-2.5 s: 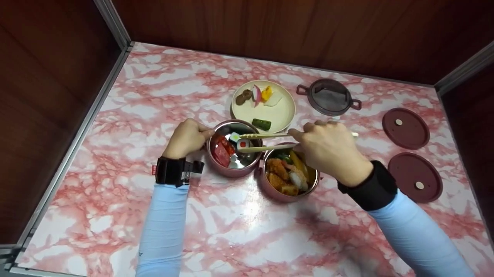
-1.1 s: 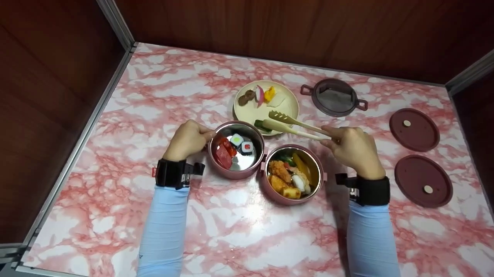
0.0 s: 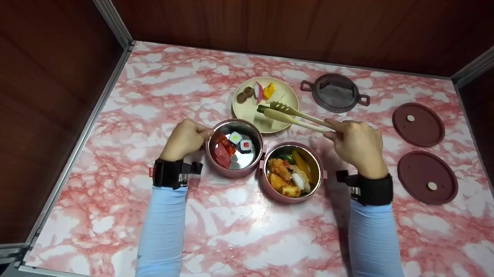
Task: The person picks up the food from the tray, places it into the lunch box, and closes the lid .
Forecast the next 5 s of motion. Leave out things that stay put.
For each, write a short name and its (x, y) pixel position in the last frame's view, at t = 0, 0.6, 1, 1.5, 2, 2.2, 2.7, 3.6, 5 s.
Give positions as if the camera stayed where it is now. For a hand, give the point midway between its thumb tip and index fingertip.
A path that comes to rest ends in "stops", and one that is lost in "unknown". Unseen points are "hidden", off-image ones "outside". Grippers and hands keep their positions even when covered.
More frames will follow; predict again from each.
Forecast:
pale yellow tongs: (303, 121) (282, 142) (275, 137) (278, 138) (307, 89) (314, 90) (304, 85) (311, 86) (266, 132)
dark green vegetable piece: (264, 110) (242, 143) (243, 148) (245, 160) stops
white vegetable slice: (276, 95) (276, 95) (276, 95) (276, 95) (276, 95) (276, 95) (276, 95) (279, 98) (238, 156)
right hand: (328, 124) (309, 138) (295, 131) (299, 131) (331, 95) (332, 94) (323, 75) (332, 78) (292, 120)

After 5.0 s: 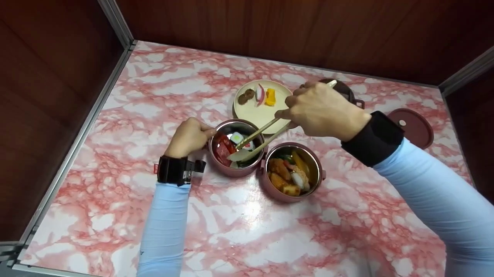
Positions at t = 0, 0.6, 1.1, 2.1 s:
pale yellow tongs: (270, 131) (286, 104) (296, 86) (293, 97)
right hand: (295, 120) (307, 96) (315, 91) (312, 100)

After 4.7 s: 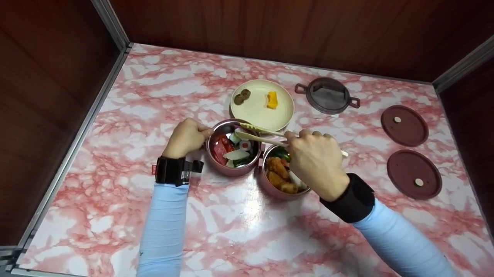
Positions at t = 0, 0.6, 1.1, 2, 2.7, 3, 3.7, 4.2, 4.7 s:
pale yellow tongs: (274, 137) (292, 110) (301, 105) (304, 108) (293, 128) (278, 143) (265, 151) (267, 151) (286, 107)
yellow pepper piece: (272, 100) (272, 100) (272, 100) (270, 100) (244, 128) (233, 151) (229, 160) stops
right hand: (299, 141) (311, 117) (321, 116) (323, 112) (316, 126) (303, 140) (288, 142) (287, 142) (307, 106)

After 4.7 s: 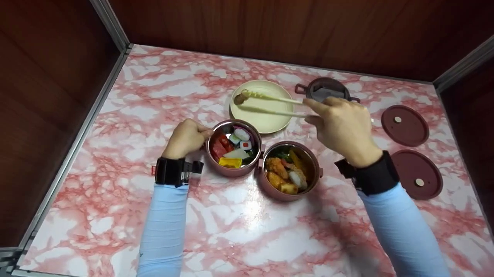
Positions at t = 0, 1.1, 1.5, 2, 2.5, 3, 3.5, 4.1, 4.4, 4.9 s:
pale yellow tongs: (286, 107) (273, 103) (275, 105) (266, 128) (266, 128) (277, 99) (278, 93) (286, 92) (292, 102) (282, 133)
brown meatball: (239, 99) (241, 101) (237, 102) (227, 130) stops
brown meatball: (245, 94) (245, 94) (245, 94) (245, 94) (245, 94) (245, 94) (245, 94) (252, 90) (251, 105) (249, 145)
right hand: (307, 107) (290, 103) (295, 104) (284, 124) (285, 123) (296, 102) (296, 95) (304, 92) (312, 100) (306, 128)

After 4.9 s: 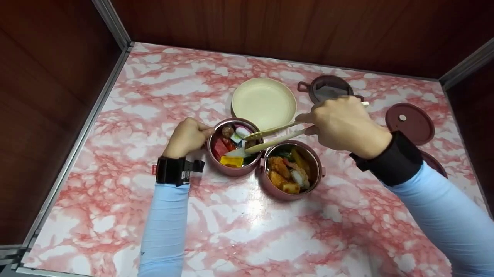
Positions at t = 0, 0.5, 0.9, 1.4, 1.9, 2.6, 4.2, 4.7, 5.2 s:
pale yellow tongs: (284, 132) hidden (310, 96) (311, 96) (306, 105) (290, 103) (312, 110) stops
right hand: (308, 127) (310, 122) (322, 97) (324, 102) (317, 112) (298, 110) (373, 100) unknown

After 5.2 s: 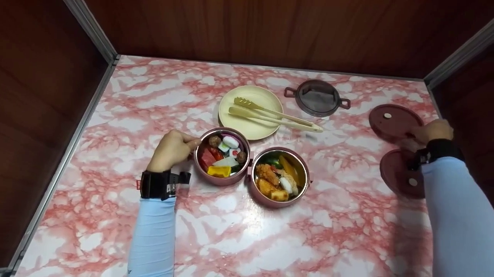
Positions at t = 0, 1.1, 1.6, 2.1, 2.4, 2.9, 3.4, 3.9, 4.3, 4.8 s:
round maroon lid with white valve: (396, 124) (315, 148) (292, 147) (292, 167) (290, 174) (287, 176) stops
left hand: (205, 140) (230, 133) (264, 139) (264, 147) (264, 154) (265, 163) (264, 165) (262, 165) (263, 160) (276, 170)
right hand: (424, 128) (344, 139) (320, 141) (320, 147) (314, 156) (310, 163) (309, 164) (307, 164) (307, 164) (298, 173)

